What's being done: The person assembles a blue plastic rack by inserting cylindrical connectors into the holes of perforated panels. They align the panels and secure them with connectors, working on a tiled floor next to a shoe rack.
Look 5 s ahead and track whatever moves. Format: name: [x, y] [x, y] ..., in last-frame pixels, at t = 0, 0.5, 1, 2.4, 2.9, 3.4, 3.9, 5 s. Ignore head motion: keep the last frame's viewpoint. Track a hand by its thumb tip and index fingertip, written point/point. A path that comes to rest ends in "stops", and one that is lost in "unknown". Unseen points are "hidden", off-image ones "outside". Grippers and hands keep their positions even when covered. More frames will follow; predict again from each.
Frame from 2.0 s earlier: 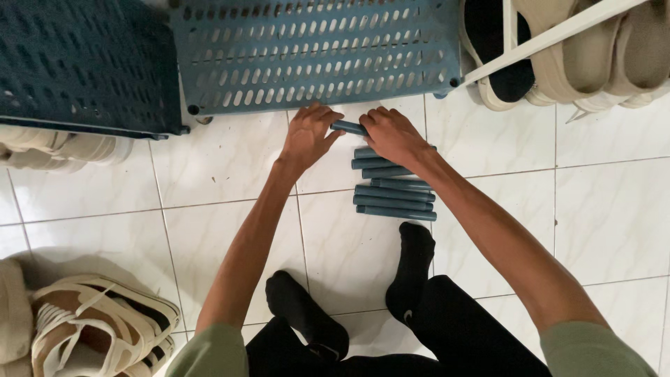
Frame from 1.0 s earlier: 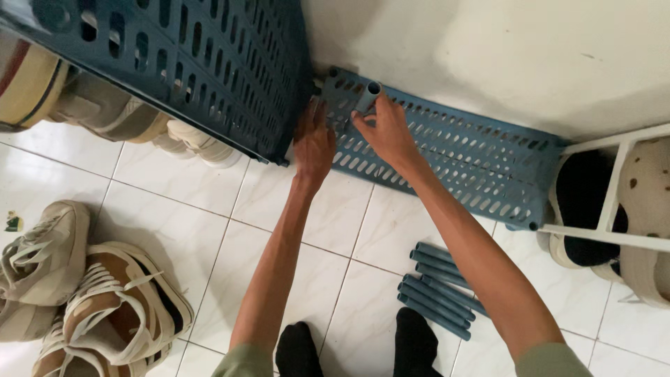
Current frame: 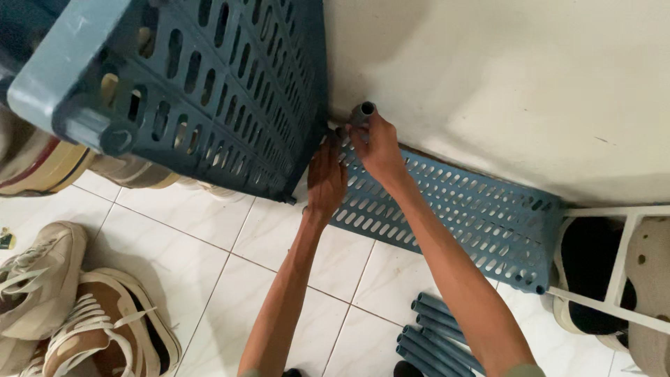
blue plastic connector tube: [361, 115] [345, 101] [334, 104] [345, 110] [329, 101] stops
blue plastic connector tube: [433, 303] [433, 303] [433, 303] [433, 303] [433, 303] [433, 303] [431, 302] [593, 212]
left hand: [340, 165]/[334, 140] [340, 157]/[332, 133] [337, 157]/[330, 132] [341, 158]/[335, 134] [411, 224]/[421, 207] [443, 309]/[449, 299] [429, 315]/[430, 307] [477, 231]/[493, 211]
right hand: [352, 127]/[355, 115] [338, 111]/[340, 98] [329, 118]/[337, 99] [362, 135]/[364, 118] [431, 214]/[437, 214] [469, 295]/[474, 290] [448, 320]/[456, 317] [591, 222]/[605, 222]

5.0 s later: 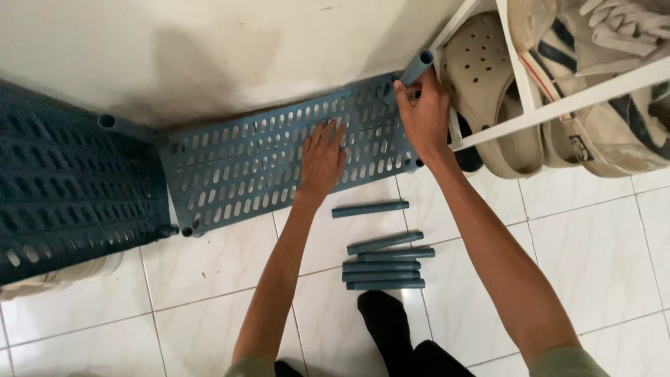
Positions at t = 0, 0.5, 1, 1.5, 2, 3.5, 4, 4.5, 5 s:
blue plastic connector tube: [416, 68] [416, 66] [416, 63] [402, 52] [410, 53] [405, 42] [409, 43] [407, 51] [395, 81]
left hand: [343, 150]/[342, 125] [357, 132]/[354, 103] [354, 137]/[354, 105] [354, 135]/[354, 102] [354, 135]/[353, 102] [369, 136]/[351, 102] [366, 138]/[348, 104] [348, 142]/[334, 113] [298, 170]/[279, 147]
right hand: [397, 84]/[408, 76] [401, 69]/[411, 74] [401, 68]/[408, 67] [394, 62]/[402, 53] [396, 63]/[412, 46] [395, 50]/[409, 35] [396, 51]/[411, 41] [393, 63]/[408, 55] [320, 153]/[327, 149]

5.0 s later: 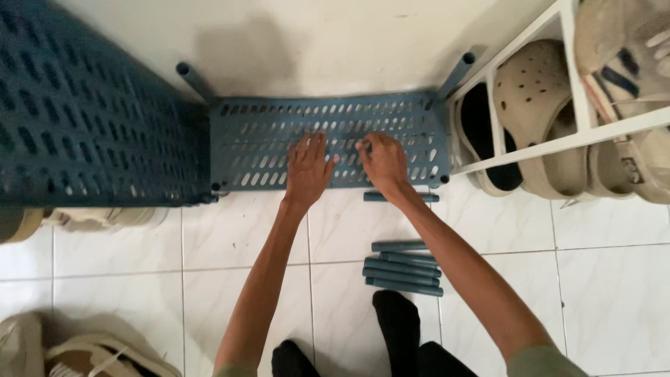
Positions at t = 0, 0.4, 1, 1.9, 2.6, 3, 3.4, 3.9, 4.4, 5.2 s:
blue plastic connector tube: [401, 197] [404, 198] [346, 199] [198, 181] [176, 197] [166, 198] [164, 194] [170, 192] [172, 195] [176, 196]
blue perforated rack panel: [329, 141] [329, 141] [329, 141] [329, 141] [329, 141] [329, 141] [324, 142] [328, 161] [327, 163] [319, 168]
left hand: [336, 158]/[323, 133] [331, 191]/[326, 169] [312, 187]/[313, 167] [216, 208]/[184, 191] [199, 208]/[183, 196] [194, 206]/[183, 200] [194, 203]/[182, 196] [228, 208]/[181, 193] [226, 205]/[186, 190] [224, 208]/[189, 196]
right hand: [360, 145]/[367, 143] [359, 191]/[368, 185] [343, 206]/[345, 194] [194, 183]/[204, 170] [170, 208]/[161, 189] [160, 210]/[151, 191] [159, 208]/[155, 190] [165, 205]/[160, 188] [167, 209]/[168, 194] [169, 209]/[168, 168]

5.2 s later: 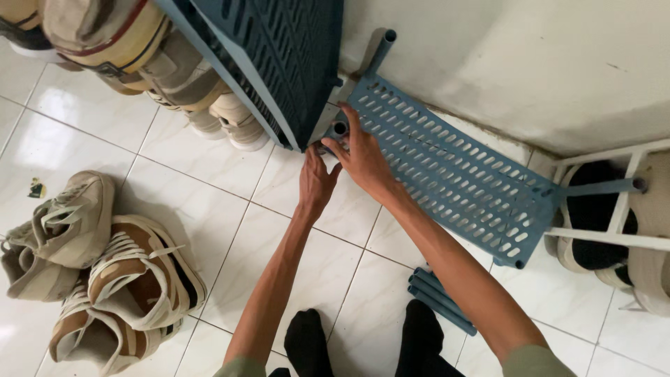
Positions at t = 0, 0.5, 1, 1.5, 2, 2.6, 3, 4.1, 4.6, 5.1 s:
blue plastic connector tube: [448, 272] [448, 272] [448, 272] [448, 272] [448, 272] [450, 277] [448, 267] [570, 233] [574, 238] [566, 233]
blue perforated rack panel: [442, 171] [455, 166] [453, 158] [455, 158] [452, 156] [452, 156] [452, 156] [452, 156] [448, 152] [456, 154]
left hand: [342, 166]/[320, 140] [399, 194]/[407, 172] [408, 194]/[413, 169] [423, 205]/[427, 180] [453, 274]/[457, 258] [450, 277]/[451, 268] [444, 267]/[446, 257] [525, 244]/[537, 223] [524, 248]/[542, 235] [526, 255]/[552, 240]
right hand: [323, 142]/[340, 106] [405, 201]/[422, 170] [450, 213]/[454, 178] [454, 217]/[466, 199] [475, 246]/[481, 245] [474, 271]/[477, 269] [473, 278]/[478, 272] [573, 245]/[590, 244] [581, 246]/[594, 246] [578, 248]/[600, 241]

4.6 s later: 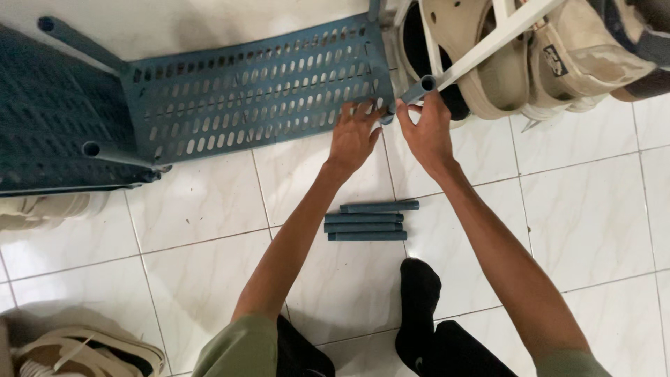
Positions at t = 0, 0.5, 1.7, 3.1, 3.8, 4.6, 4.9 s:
blue plastic connector tube: [415, 92] [409, 93] [401, 89] [409, 93] [405, 89] stops
left hand: [378, 131]/[382, 110] [383, 136]/[390, 109] [370, 136]/[389, 107] [362, 136]/[389, 111] [368, 139]/[387, 110] [321, 111]/[324, 85] [253, 107]/[248, 83]
right hand: [399, 101]/[410, 93] [399, 104]/[413, 84] [396, 104]/[402, 82] [399, 106]/[414, 91] [395, 101]/[409, 89] [342, 119]/[354, 122] [266, 108]/[277, 110]

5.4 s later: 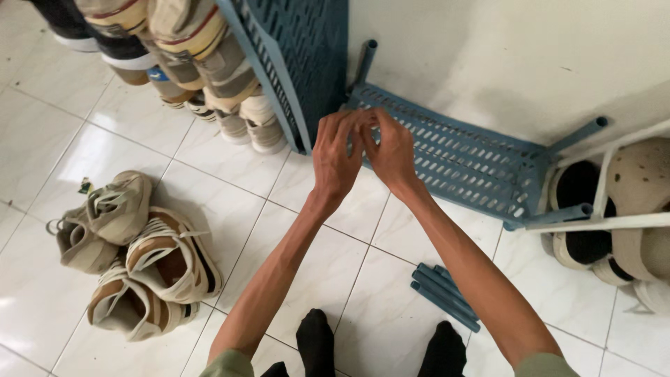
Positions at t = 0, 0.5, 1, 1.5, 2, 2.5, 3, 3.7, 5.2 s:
blue perforated rack panel: [309, 58] [283, 39] [313, 39] [334, 50] [392, 47] [491, 65] [513, 102] [492, 131] [479, 127]
left hand: [356, 130]/[360, 113] [291, 136]/[266, 107] [301, 128]/[277, 98] [320, 134]/[298, 101] [332, 134]/[325, 107] [361, 133]/[361, 113] [399, 145]/[410, 128] [404, 170]/[429, 156] [408, 160]/[430, 151]
right hand: [362, 128]/[364, 121] [265, 98]/[277, 92] [290, 103]/[297, 103] [311, 102]/[316, 104] [360, 93]/[363, 91] [460, 115]/[465, 101] [528, 157]/[530, 142] [465, 186]/[458, 196] [500, 148]/[520, 129]

